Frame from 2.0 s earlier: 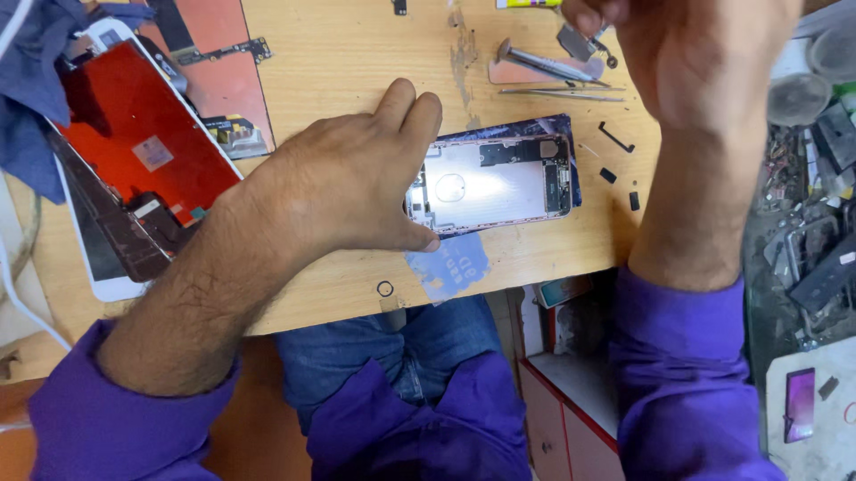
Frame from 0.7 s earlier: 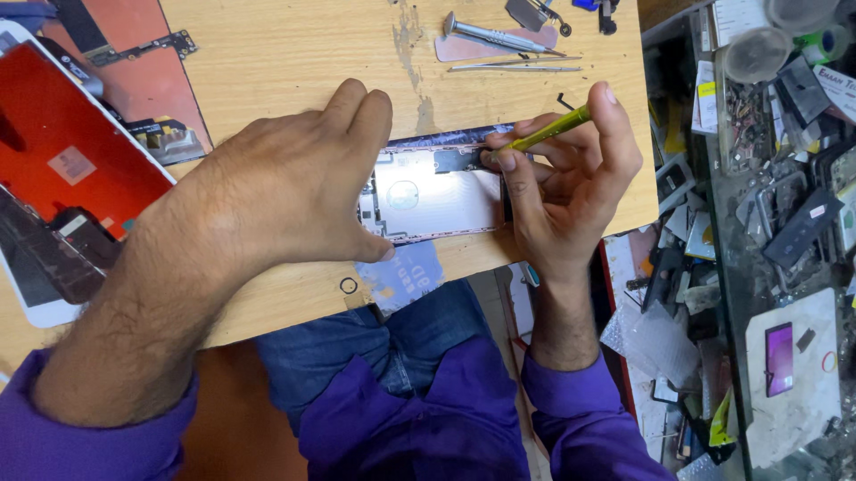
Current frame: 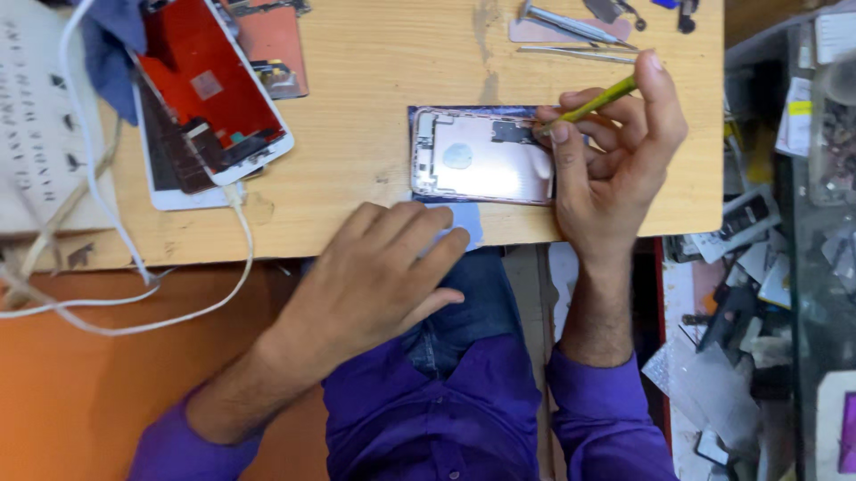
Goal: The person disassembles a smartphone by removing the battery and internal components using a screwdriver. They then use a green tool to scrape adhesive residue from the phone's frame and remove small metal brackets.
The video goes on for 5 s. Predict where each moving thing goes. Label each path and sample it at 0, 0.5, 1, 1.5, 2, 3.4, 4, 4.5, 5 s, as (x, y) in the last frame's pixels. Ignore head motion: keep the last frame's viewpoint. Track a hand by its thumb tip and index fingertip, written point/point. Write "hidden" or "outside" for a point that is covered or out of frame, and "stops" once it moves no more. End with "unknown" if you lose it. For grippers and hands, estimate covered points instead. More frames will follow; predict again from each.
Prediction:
green screwdriver: (591, 104) (609, 96) (602, 102) (563, 126) (585, 136) (625, 139) (666, 133) (636, 121) (644, 113)
light blue plastic wrapper: (457, 224) (302, 308) (120, 179) (169, 144) stops
open rose-gold phone housing: (484, 156) (484, 156) (484, 156) (504, 170) (510, 170) (517, 171) (506, 168) stops
left hand: (456, 296)/(458, 227) (315, 301)/(311, 306) (180, 229)/(171, 203) (464, 216)/(486, 110) (472, 228)/(487, 116) (524, 165)/(513, 139) (496, 119)/(479, 106) (394, 32)/(359, 10) (398, 13)/(372, 2)
right hand: (566, 119)/(653, 74) (580, 127)/(642, 88) (567, 111)/(632, 88) (544, 139)/(590, 80) (586, 139)/(627, 97) (588, 147)/(706, 124) (629, 132)/(751, 125) (604, 122)/(710, 105) (606, 124)/(718, 96)

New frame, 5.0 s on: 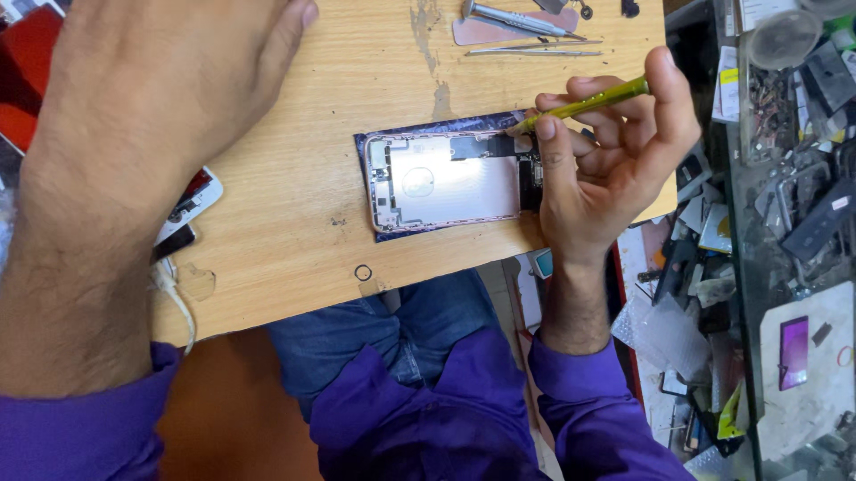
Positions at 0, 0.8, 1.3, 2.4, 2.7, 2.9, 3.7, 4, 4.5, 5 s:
green screwdriver: (583, 106) (553, 116) (533, 116) (558, 112) (557, 117) (623, 112) (641, 105) (643, 106) (627, 116) (627, 120)
left hand: (299, 29)/(267, 19) (403, 175)/(374, 133) (382, 140)/(369, 135) (444, 162)/(425, 140) (439, 172)/(426, 144) (382, 106)/(370, 94) (281, 48)/(265, 35) (279, 34)/(264, 25) (382, 164)/(365, 146) (377, 162)/(359, 146)
right hand: (546, 119)/(654, 82) (529, 129)/(606, 75) (539, 122)/(557, 70) (534, 117)/(652, 63) (536, 117)/(650, 65) (593, 114)/(733, 73) (617, 105)/(730, 77) (617, 104)/(740, 71) (595, 124)/(693, 87) (593, 127)/(694, 86)

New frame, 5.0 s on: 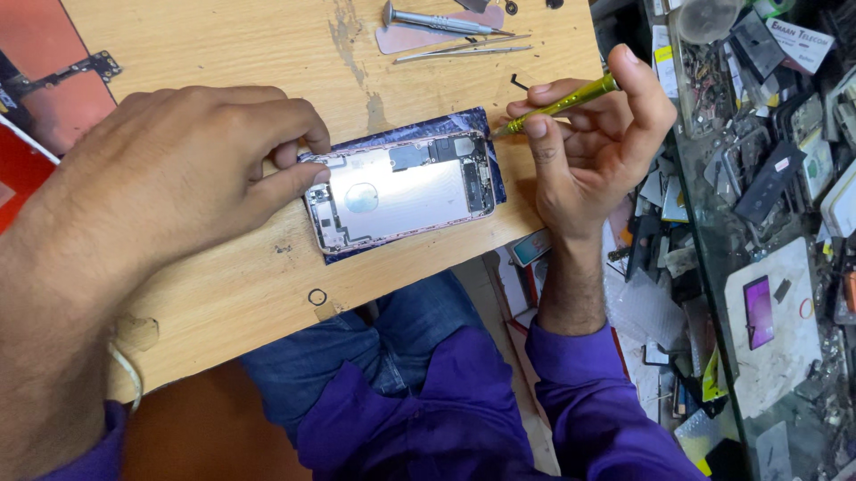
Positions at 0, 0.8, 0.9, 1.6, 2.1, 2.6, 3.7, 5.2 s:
green screwdriver: (562, 104) (548, 118) (546, 118) (518, 131) (524, 131) (533, 121) (571, 90) (514, 113)
open rose-gold phone housing: (397, 191) (397, 191) (397, 192) (397, 190) (400, 189) (404, 189) (397, 190) (379, 197)
left hand: (315, 177)/(296, 162) (311, 180)/(292, 160) (311, 179)/(293, 160) (317, 177)/(298, 155) (322, 171)/(301, 151) (316, 172)/(303, 153) (326, 138)/(298, 130) (122, 63)/(116, 53)
right hand: (531, 115)/(620, 63) (523, 126)/(604, 67) (522, 128)/(601, 69) (526, 141)/(558, 94) (540, 136)/(562, 88) (519, 139)/(570, 84) (526, 102)/(637, 58) (520, 111)/(565, 68)

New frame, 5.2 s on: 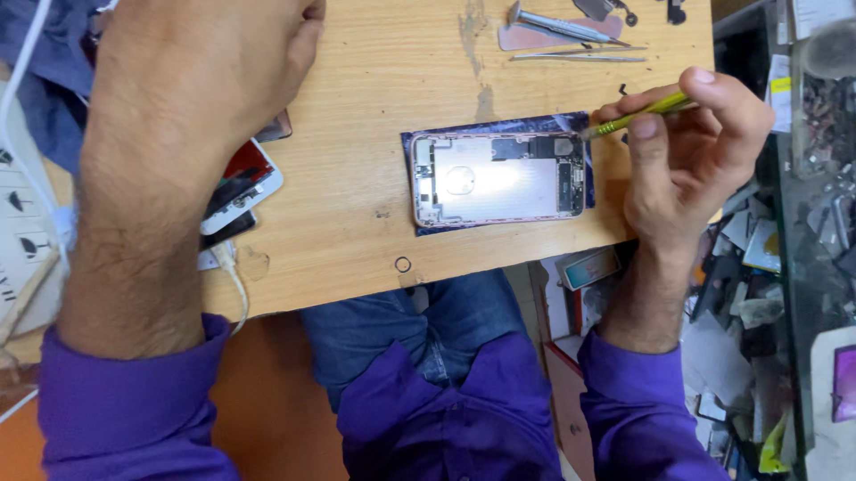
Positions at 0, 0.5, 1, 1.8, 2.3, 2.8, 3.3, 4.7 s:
green screwdriver: (635, 118) (637, 117) (640, 121) (637, 119) (695, 135) (651, 117) (712, 116) (659, 102)
left hand: (293, 28)/(289, 19) (313, 31)/(299, 22) (314, 27)/(298, 22) (376, 67)/(367, 65) (480, 155)/(462, 122) (444, 125)/(430, 113) (291, 21)/(269, 12) (456, 127)/(452, 108)
right hand: (640, 117)/(704, 77) (640, 118)/(705, 84) (638, 121)/(694, 89) (619, 127)/(701, 80) (652, 136)/(826, 123) (616, 121)/(770, 109) (678, 115)/(824, 109) (630, 106)/(735, 69)

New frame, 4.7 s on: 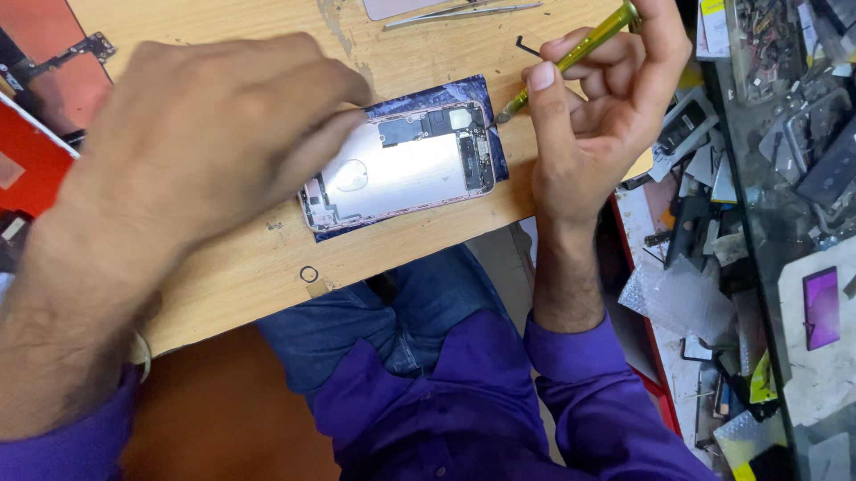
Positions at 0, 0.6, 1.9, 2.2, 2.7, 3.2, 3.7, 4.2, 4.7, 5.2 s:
green screwdriver: (568, 60) (559, 53) (522, 65) (495, 77) (488, 78) (483, 73) (488, 75) (483, 74) stops
open rose-gold phone housing: (395, 167) (404, 170) (409, 146) (405, 143) (404, 146) (401, 144) (399, 144) (393, 141) stops
black phone speaker module: (424, 126) (424, 126) (424, 126) (424, 126) (441, 114) (446, 113) (451, 117) (448, 117) (453, 119) (459, 122)
left hand: (344, 128)/(335, 108) (407, 125)/(386, 115) (440, 146)/(426, 128) (431, 129)/(429, 119) (434, 131)/(420, 122) (431, 153)/(415, 153) (428, 136)/(411, 139) (432, 147)/(411, 150) (438, 134)/(430, 115) (435, 144)/(433, 131)
right hand: (541, 68)/(639, 11) (533, 67)/outside (501, 73)/(482, 71) (476, 102)/(460, 86) (451, 100)/(455, 95) (446, 96)/(452, 93) (448, 99)/(450, 96) (453, 103)/(452, 93) (451, 100)/(451, 90) (446, 99)/(452, 89)

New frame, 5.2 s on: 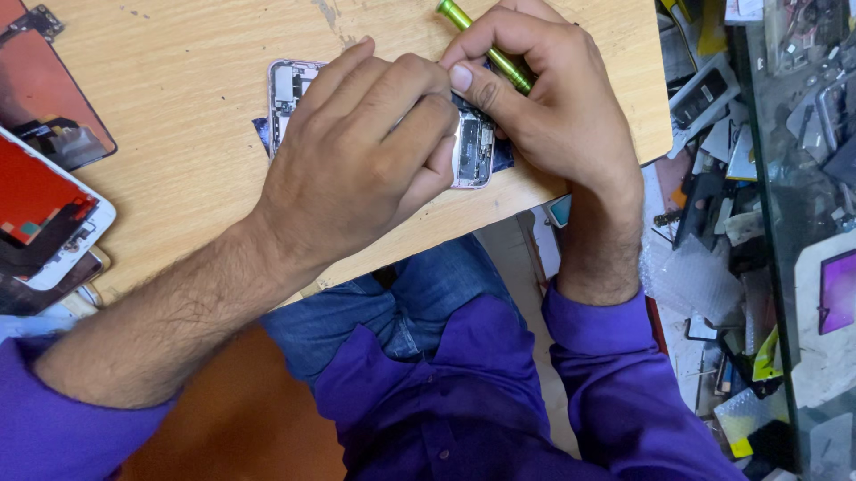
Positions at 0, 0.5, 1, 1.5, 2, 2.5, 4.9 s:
open rose-gold phone housing: (383, 126) (383, 125) (383, 124) (382, 123) (382, 124) (382, 124) (384, 89)
black phone speaker module: (463, 103) (464, 103) (448, 93) (445, 89) (462, 99) (455, 100) (150, 32)
left hand: (435, 129)/(433, 115) (446, 127)/(439, 115) (413, 112)/(407, 89) (434, 134)/(425, 102) (456, 144)/(455, 126) (415, 128)/(429, 90) (467, 142)/(461, 123)

